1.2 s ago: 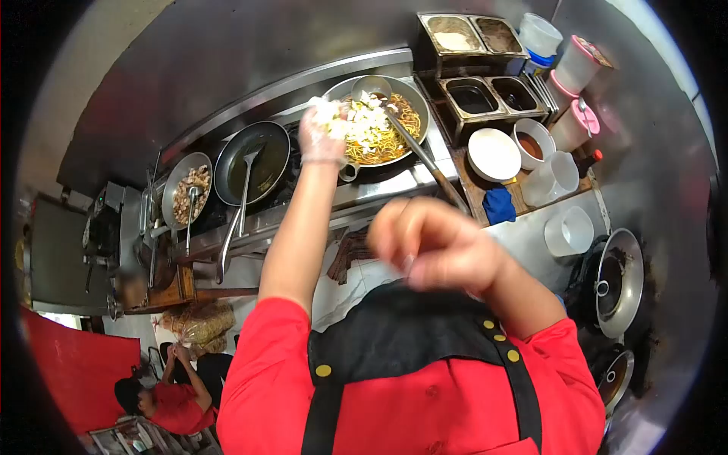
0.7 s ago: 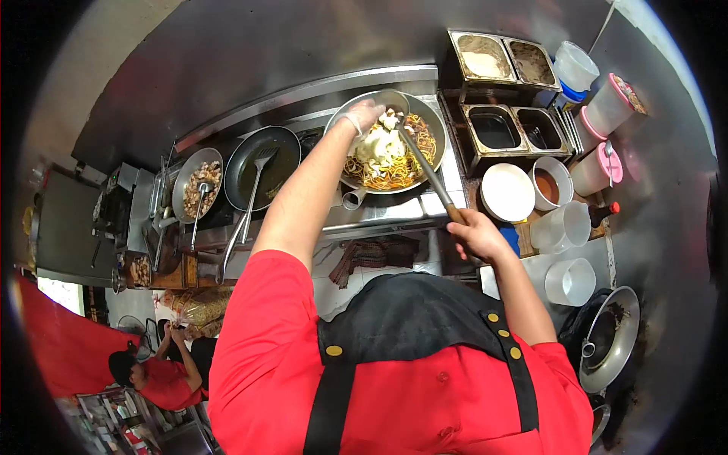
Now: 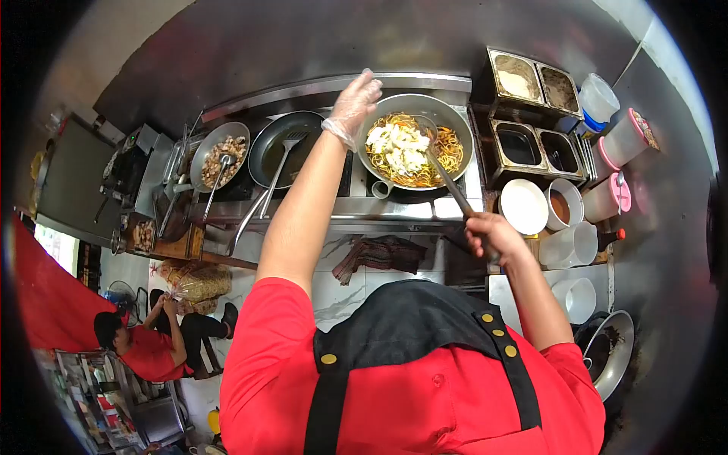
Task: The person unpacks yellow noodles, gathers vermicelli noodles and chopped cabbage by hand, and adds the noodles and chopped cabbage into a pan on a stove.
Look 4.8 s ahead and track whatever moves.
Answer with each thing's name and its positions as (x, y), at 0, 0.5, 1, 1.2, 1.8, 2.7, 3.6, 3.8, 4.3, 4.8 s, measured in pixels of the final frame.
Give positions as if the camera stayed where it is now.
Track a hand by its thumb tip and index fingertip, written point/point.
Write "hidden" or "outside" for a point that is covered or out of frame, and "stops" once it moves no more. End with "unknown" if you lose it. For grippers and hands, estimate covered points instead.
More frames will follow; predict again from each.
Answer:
long metal ladle with wooden handle: (447, 180) (461, 177) (421, 202) (426, 182) (448, 172) (446, 174) (458, 173) (499, 180) (470, 185) (444, 170)
left hand: (373, 84)/(371, 74) (309, 217)/(318, 210) (309, 294)/(314, 292) (307, 313)/(312, 313) (309, 313)/(314, 315) (312, 320)/(316, 322) (323, 325)/(327, 327) (325, 319)/(329, 321) (321, 308)/(325, 310) (323, 316)/(327, 318)
right hand: (470, 223)/(468, 227) (500, 245)/(503, 234) (466, 240)/(467, 246) (476, 241)/(476, 244) (501, 233)/(494, 201) (506, 228)/(493, 198) (542, 220)/(527, 195) (570, 252)/(561, 219) (519, 251)/(518, 223) (482, 232)/(483, 207)

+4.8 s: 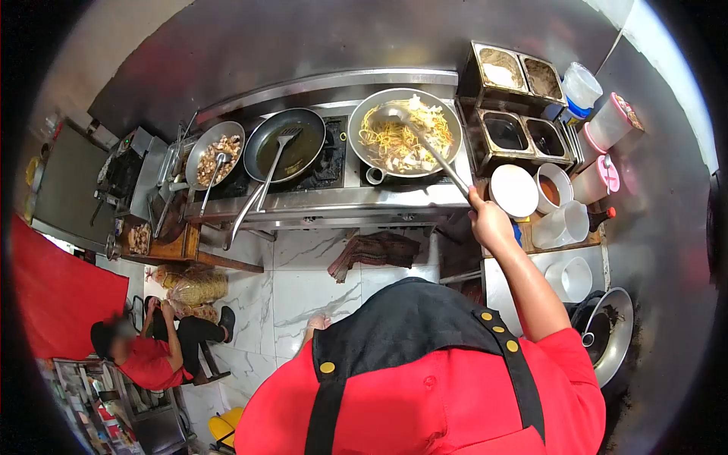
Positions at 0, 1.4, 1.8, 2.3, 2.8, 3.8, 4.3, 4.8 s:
long metal ladle with wooden handle: (435, 154) (448, 144) (446, 138) (449, 146) (441, 168) (458, 153) (451, 161) (434, 187)
left hand: (321, 311)/(326, 313) (312, 327)/(318, 329) (314, 321)/(319, 323) (315, 323)/(320, 325) (317, 326)/(322, 328) stops
right hand: (475, 213)/(474, 189) (480, 204)/(481, 179) (481, 203)/(481, 180) (480, 202)/(482, 180) (470, 206)/(460, 202) (484, 199)/(475, 192) (480, 223)/(482, 192) (442, 227)/(446, 196)

